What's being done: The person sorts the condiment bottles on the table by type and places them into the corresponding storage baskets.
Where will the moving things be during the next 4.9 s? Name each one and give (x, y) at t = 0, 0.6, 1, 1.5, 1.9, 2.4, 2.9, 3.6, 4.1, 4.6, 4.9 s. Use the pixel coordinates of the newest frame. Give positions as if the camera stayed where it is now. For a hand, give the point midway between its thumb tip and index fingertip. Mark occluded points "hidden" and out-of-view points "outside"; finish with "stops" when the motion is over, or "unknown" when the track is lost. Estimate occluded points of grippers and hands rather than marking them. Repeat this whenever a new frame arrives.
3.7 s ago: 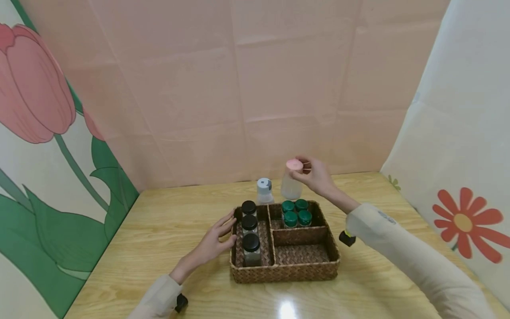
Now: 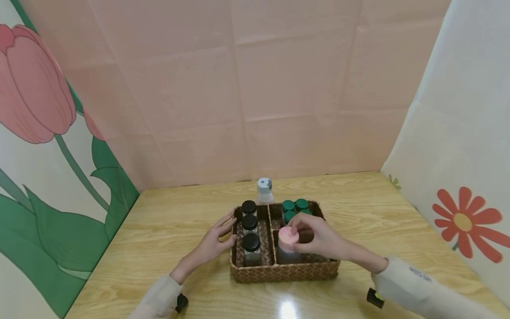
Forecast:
left hand: (249, 226) (249, 226) (250, 225) (250, 224) (250, 222) (242, 210) (249, 199) (264, 182) (272, 181) (275, 181) (278, 182)
right hand: (305, 240) (305, 244) (305, 245) (306, 244) (309, 237) (323, 226) (332, 221) (336, 224) stops

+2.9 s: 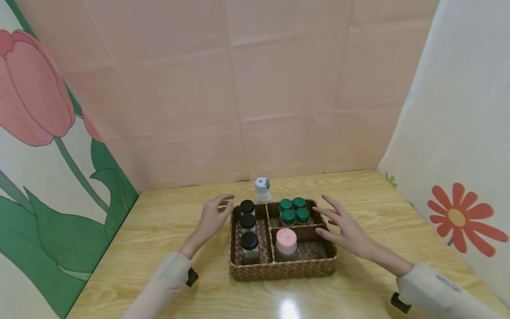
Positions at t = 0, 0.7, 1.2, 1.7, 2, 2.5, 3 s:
left hand: (247, 198) (261, 181) (270, 181) (273, 180) (275, 181) (279, 184) (280, 186)

